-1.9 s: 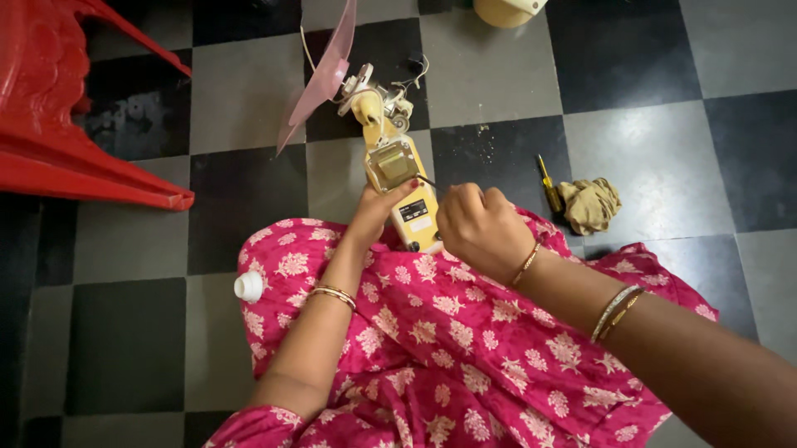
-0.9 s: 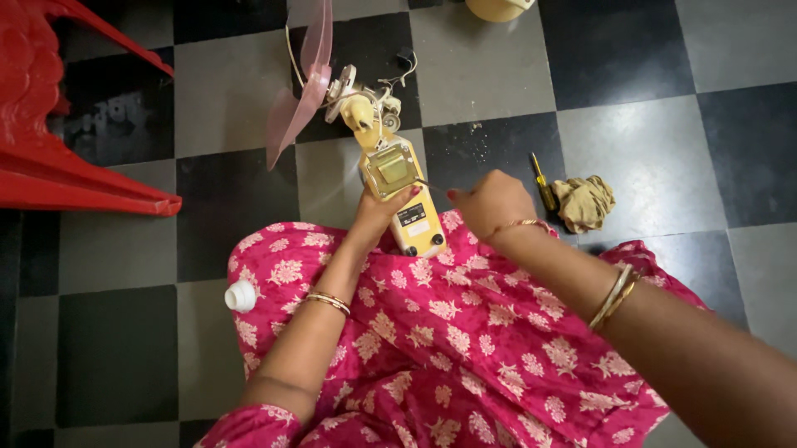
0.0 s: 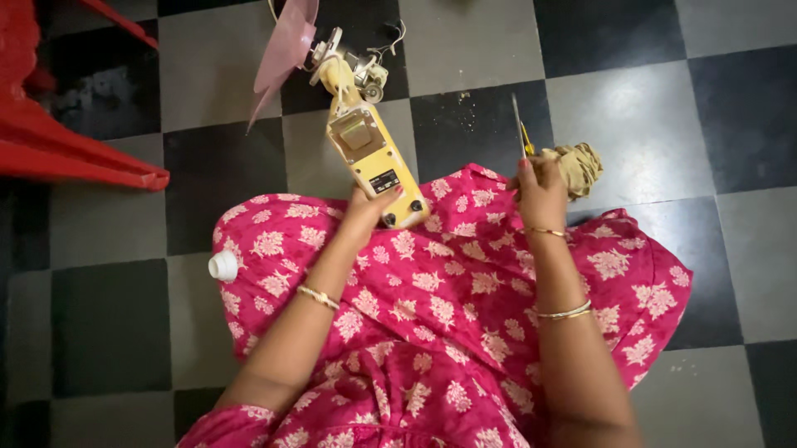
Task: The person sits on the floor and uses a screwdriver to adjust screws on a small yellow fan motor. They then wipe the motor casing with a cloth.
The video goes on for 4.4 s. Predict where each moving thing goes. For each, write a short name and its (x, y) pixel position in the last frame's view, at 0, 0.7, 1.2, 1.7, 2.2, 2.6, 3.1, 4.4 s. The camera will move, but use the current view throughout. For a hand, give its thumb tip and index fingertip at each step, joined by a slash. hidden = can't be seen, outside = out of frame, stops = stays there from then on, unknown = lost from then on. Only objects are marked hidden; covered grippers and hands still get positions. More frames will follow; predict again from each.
small yellow fan with pink blades: (357, 129) (371, 110) (368, 112) (371, 108) (372, 112) (380, 120) (386, 127) (384, 133)
green-handled screwdriver: (523, 152) (429, 174) (433, 194) (423, 201) (441, 197) (493, 200) (458, 264) (432, 244)
left hand: (399, 187)/(394, 173) (384, 183)/(380, 168) (363, 199)/(396, 188) (367, 192)/(404, 183) (356, 195)/(403, 181) (392, 199)/(412, 187) stops
right hand: (520, 163)/(517, 165) (409, 184)/(412, 190) (414, 199)/(431, 201) (432, 203)/(434, 190) (433, 212)/(438, 194) (499, 213)/(499, 193) (465, 285)/(465, 273) (433, 248)/(452, 264)

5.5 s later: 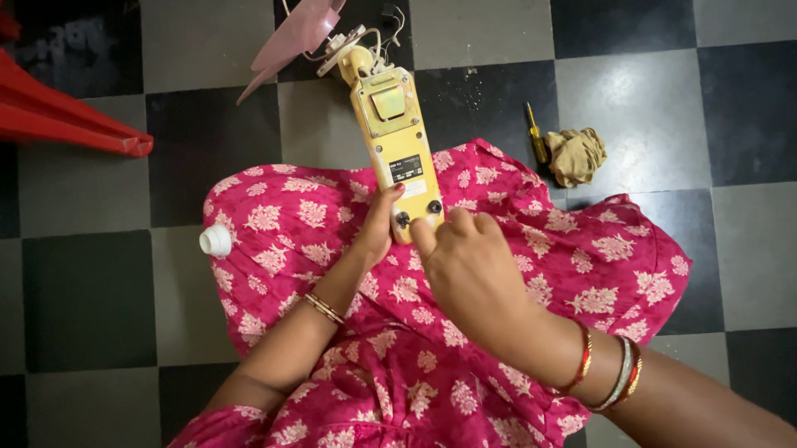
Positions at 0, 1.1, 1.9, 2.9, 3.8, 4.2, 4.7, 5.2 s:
small yellow fan with pink blades: (389, 112) (387, 106) (389, 103) (390, 105) (388, 106) (388, 107) (382, 109) (356, 123)
green-handled screwdriver: (421, 234) (430, 258) (427, 252) (429, 251) (460, 246) (475, 237) (482, 188) (461, 217)
left hand: (400, 187)/(412, 174) (408, 227)/(410, 231) (416, 229)/(408, 227) (422, 227)/(405, 222) (407, 224)/(402, 203) (403, 228)/(398, 208) (357, 225)/(362, 210) (382, 226)/(422, 239)
right hand: (439, 251)/(433, 235) (424, 275)/(447, 264) (421, 289)/(434, 270) (433, 289)/(446, 279) (474, 262)/(471, 244) (493, 246)/(488, 227) (458, 190)/(470, 179) (403, 218)/(398, 190)

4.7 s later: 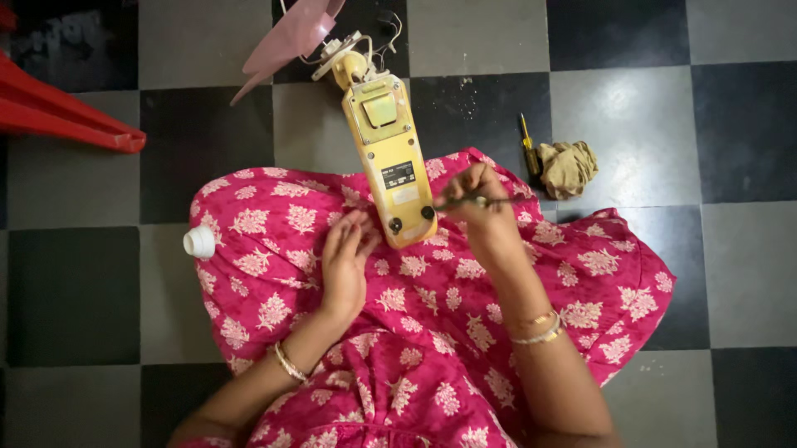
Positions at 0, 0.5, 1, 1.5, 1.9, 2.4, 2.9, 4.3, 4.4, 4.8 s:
small yellow fan with pink blades: (380, 118) (354, 131) (334, 139) (356, 124) (347, 136) (341, 128) (352, 122) (368, 128) (367, 125) (375, 113)
green-handled screwdriver: (476, 200) (455, 228) (451, 211) (448, 193) (462, 258) (417, 191) (445, 250) (417, 241) (449, 217) (440, 265)
left hand: (351, 231)/(357, 216) (376, 233)/(416, 248) (371, 229)/(404, 247) (363, 225)/(376, 223) (346, 226)/(379, 221) (370, 211)/(393, 205) (362, 199)/(402, 200) (373, 209)/(400, 211) (375, 211)/(399, 211) (387, 200)/(402, 200)
right hand: (452, 202)/(464, 191) (397, 227)/(393, 198) (384, 226)/(399, 197) (409, 208)/(411, 188) (411, 261)/(411, 190) (426, 224)/(433, 195) (433, 237)/(431, 229) (408, 237)/(411, 223) (436, 217)/(437, 203) (465, 199)/(423, 210)

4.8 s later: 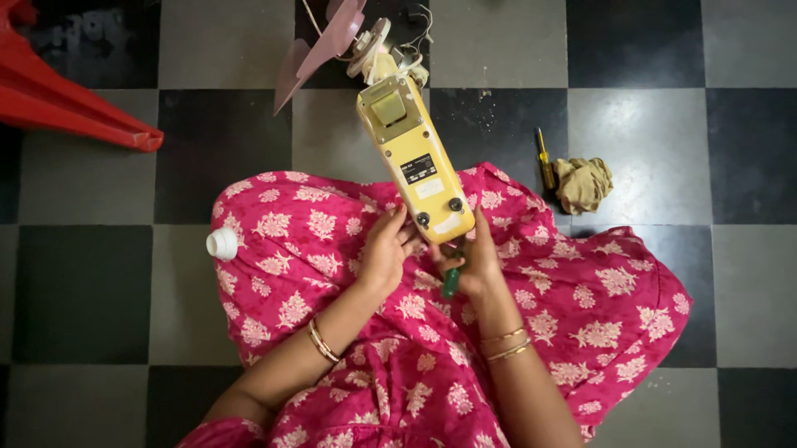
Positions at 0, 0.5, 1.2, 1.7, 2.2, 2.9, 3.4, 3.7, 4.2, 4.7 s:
small yellow fan with pink blades: (394, 118) (362, 131) (359, 137) (352, 120) (374, 88) (401, 87) (411, 102) (413, 103) stops
green-handled screwdriver: (452, 271) (489, 213) (485, 215) (489, 218) (460, 247) (470, 263) (439, 284) (442, 272) (441, 264) (430, 261)
left hand: (402, 205)/(416, 205) (403, 207)/(422, 204) (402, 211)/(429, 211) (396, 205)/(419, 201) (396, 177)/(417, 164) (423, 226)/(418, 184) (437, 230)/(434, 191) stops
right hand: (479, 206)/(437, 216) (458, 194)/(463, 196) (459, 204)/(466, 201) (452, 209)/(472, 184) (437, 218)/(438, 225) (453, 234)/(469, 210) (441, 308)/(441, 280) (445, 294)/(446, 282) (448, 290)/(444, 273) (438, 295)/(434, 276)

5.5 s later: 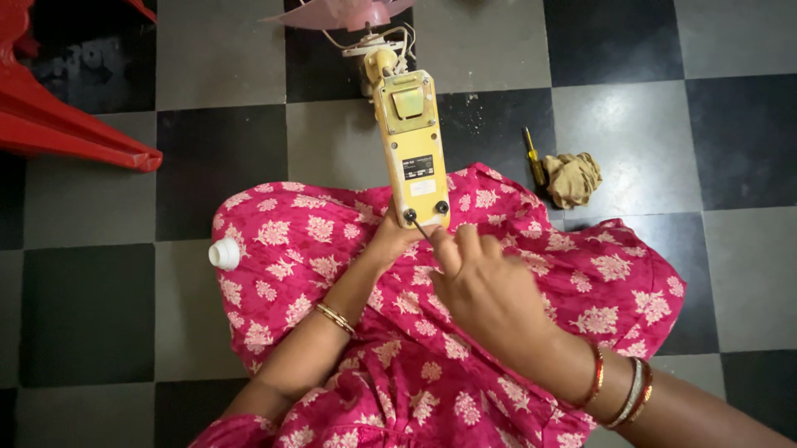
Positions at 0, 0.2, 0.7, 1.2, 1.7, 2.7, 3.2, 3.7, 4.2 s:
green-handled screwdriver: (433, 246) (431, 252) (432, 247) (428, 244) (442, 246) (441, 242) (447, 243) (435, 247) (450, 238)
right hand: (446, 270)/(457, 234) (444, 290)/(435, 264) (454, 286)/(449, 252) (436, 263)/(443, 243) (456, 261)/(436, 235) (451, 262)/(466, 255) (461, 268)/(484, 274) (469, 283)/(442, 258) (467, 255)/(462, 244)

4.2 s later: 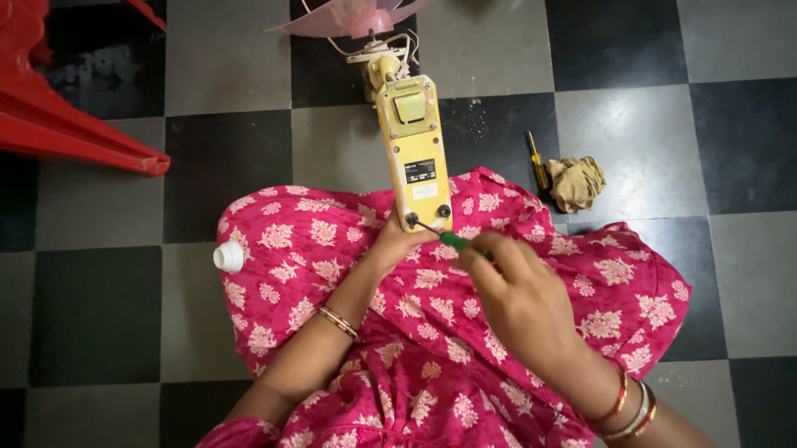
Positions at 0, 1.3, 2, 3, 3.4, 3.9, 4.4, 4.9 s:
small yellow fan with pink blades: (410, 116) (412, 118) (403, 113) (396, 109) (401, 115) (401, 112) (392, 110) (383, 117)
green-handled screwdriver: (452, 240) (435, 235) (561, 93) (521, 139) stops
crumpled beige cloth: (575, 183) (575, 183) (575, 183) (593, 161) (495, 76) (443, 180) (447, 147) (446, 221)
left hand: (438, 234)/(425, 197) (437, 229)/(421, 192) (439, 233)/(430, 200) (439, 228)/(434, 201) (442, 227)/(431, 196) (425, 207)/(413, 178) (426, 208)/(414, 181) (384, 190)/(419, 189)
right hand: (469, 257)/(464, 246) (469, 267)/(453, 233) (553, 115)/(556, 119) (583, 158)/(604, 155) (454, 108)/(457, 87) (411, 207)/(396, 175) (397, 178)/(387, 140) (402, 248)/(403, 209)

